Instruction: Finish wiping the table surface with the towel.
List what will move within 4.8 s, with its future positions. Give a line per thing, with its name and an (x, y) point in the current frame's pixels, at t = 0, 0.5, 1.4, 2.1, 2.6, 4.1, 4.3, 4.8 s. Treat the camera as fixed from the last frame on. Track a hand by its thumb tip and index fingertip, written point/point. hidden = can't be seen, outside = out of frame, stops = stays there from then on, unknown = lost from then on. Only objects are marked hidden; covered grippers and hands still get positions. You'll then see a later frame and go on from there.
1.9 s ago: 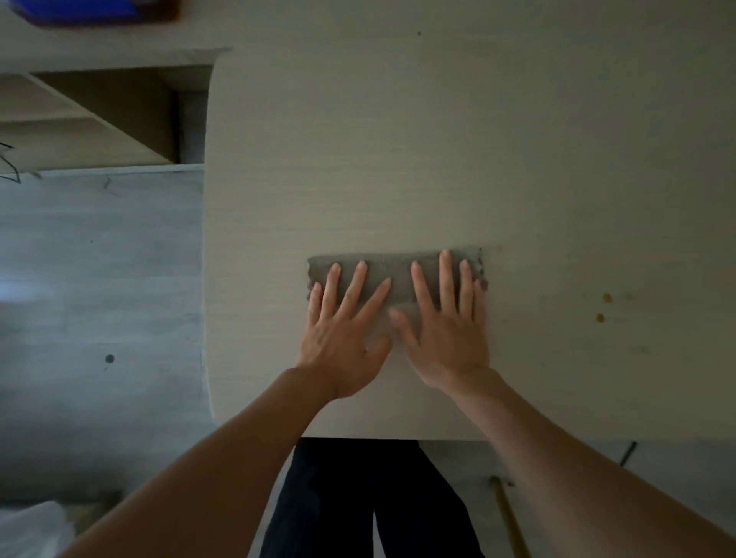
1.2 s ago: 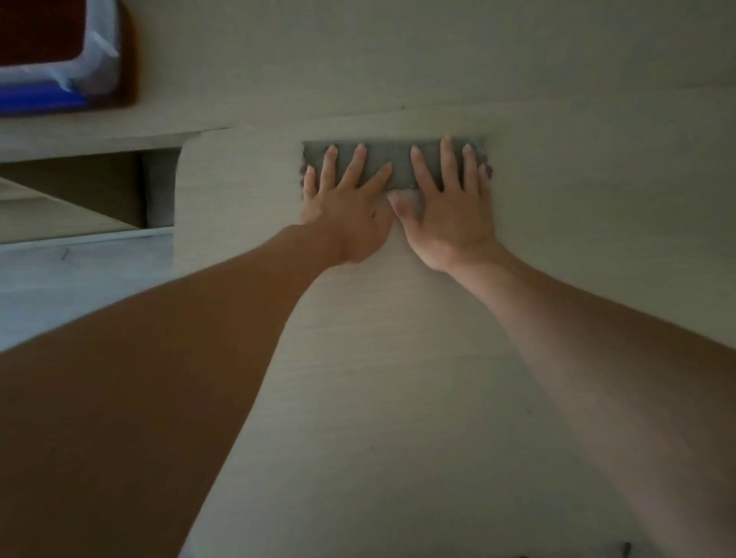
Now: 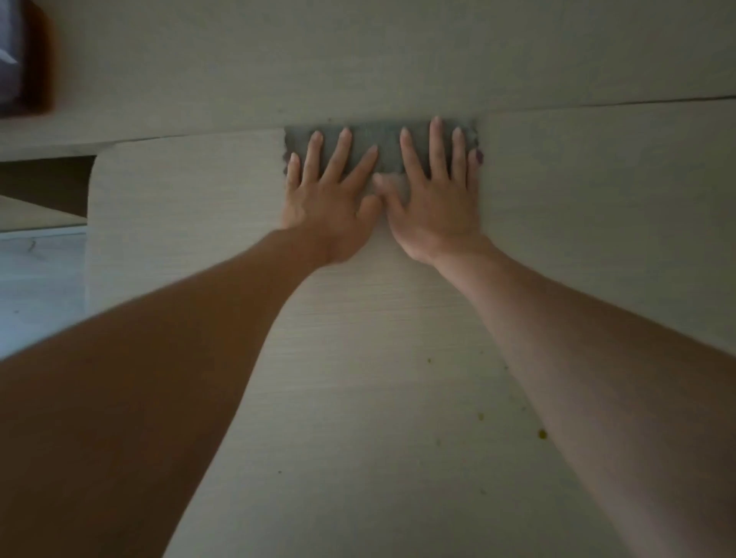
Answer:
gray folded towel: (383, 148) (417, 205) (463, 217) (458, 413) (453, 369) (538, 543) (564, 525) (588, 426)
left hand: (375, 193)/(371, 147) (405, 258)/(401, 205) (456, 269)/(448, 214) (440, 480)/(441, 415) (430, 425)/(439, 364) outside/(520, 548) outside/(545, 531) (590, 484)/(562, 418)
right hand: (381, 183)/(409, 139) (417, 240)/(441, 195) (466, 250)/(485, 202) (458, 453)/(485, 397) (455, 402)/(479, 351) outside/(569, 536) outside/(592, 516) (585, 467)/(603, 399)

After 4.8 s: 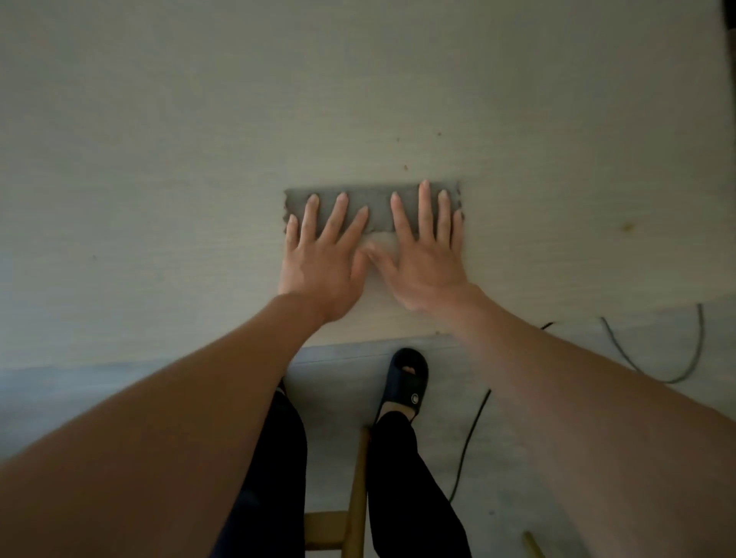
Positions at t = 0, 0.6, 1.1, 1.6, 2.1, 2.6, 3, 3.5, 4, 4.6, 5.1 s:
gray folded towel: (374, 208) (387, 291) (397, 174) (400, 227) (379, 73) (375, 61) (378, 121) outside (419, 5) (456, 46) outside
left hand: (364, 247)/(358, 209) (371, 342)/(375, 303) (393, 213)/(387, 178) (391, 278)/(392, 238) (362, 105)/(370, 77) (364, 95)/(368, 68) (356, 167)/(366, 132) (382, 10)/outside (406, 45)/(411, 15) (438, 93)/(447, 53) outside
right hand: (371, 243)/(399, 196) (393, 329)/(412, 281) (397, 203)/(417, 158) (400, 260)/(423, 221) (380, 102)/(402, 69) (376, 94)/(400, 61) (390, 146)/(405, 119) outside (426, 36)/(444, 10) (464, 71)/(480, 41) outside

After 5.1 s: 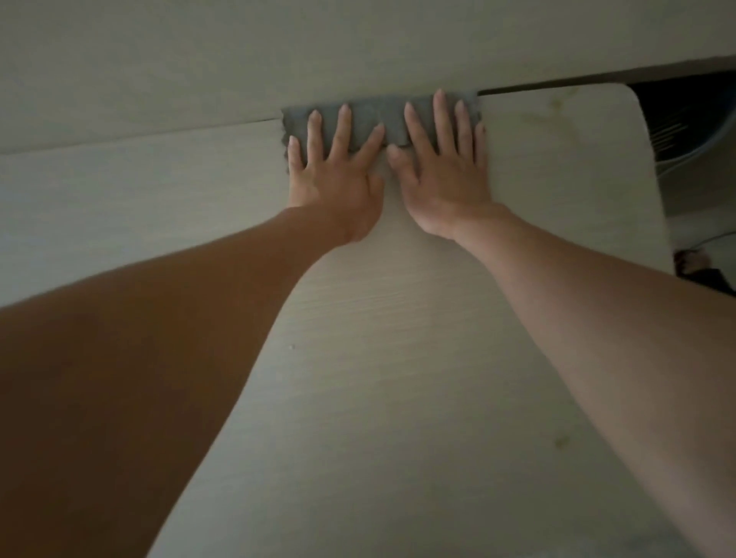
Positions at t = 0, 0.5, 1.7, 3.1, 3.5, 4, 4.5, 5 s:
gray folded towel: (382, 122) (422, 262) (412, 438) (431, 538) (499, 431) (527, 491) (594, 482) (593, 364)
left hand: (376, 171)/(376, 127) (416, 323)/(414, 272) (393, 511)/(402, 445) outside/(422, 551) (487, 502)/(490, 432) outside/(517, 496) outside/(583, 490) (588, 431)/(586, 369)
right hand: (396, 147)/(415, 107) (434, 297)/(449, 253) (420, 487)/(442, 432) outside/(464, 526) (515, 463)/(526, 406) (545, 528)/(556, 476) (610, 519)/(622, 466) (609, 396)/(618, 344)

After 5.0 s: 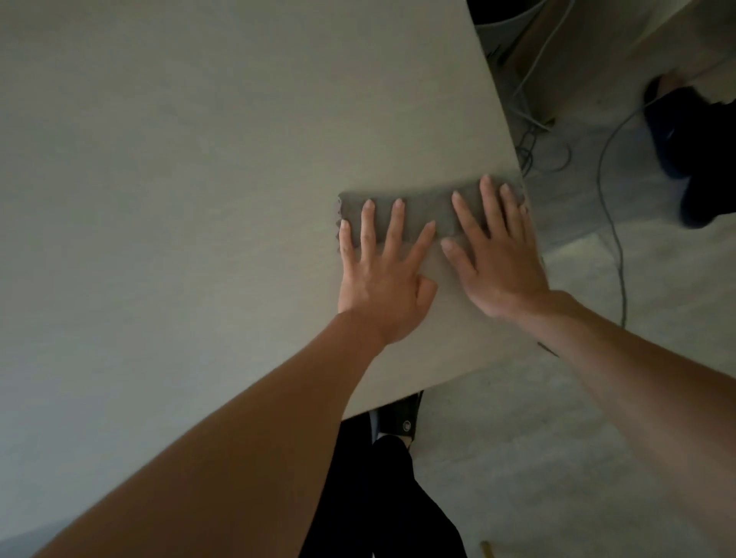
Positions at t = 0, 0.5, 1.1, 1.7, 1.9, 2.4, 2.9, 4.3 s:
gray folded towel: (430, 214) (399, 117) (387, 88) outside outside outside (148, 56) outside
left hand: (425, 273)/(426, 221) (392, 170)/(395, 132) (377, 149)/(383, 101) (296, 30)/outside (274, 28)/outside outside (66, 48)/(95, 65) outside
right hand: (447, 240)/(459, 195) (412, 143)/(434, 103) (401, 112)/(421, 78) outside outside (243, 3)/outside (177, 30)/(191, 38) outside

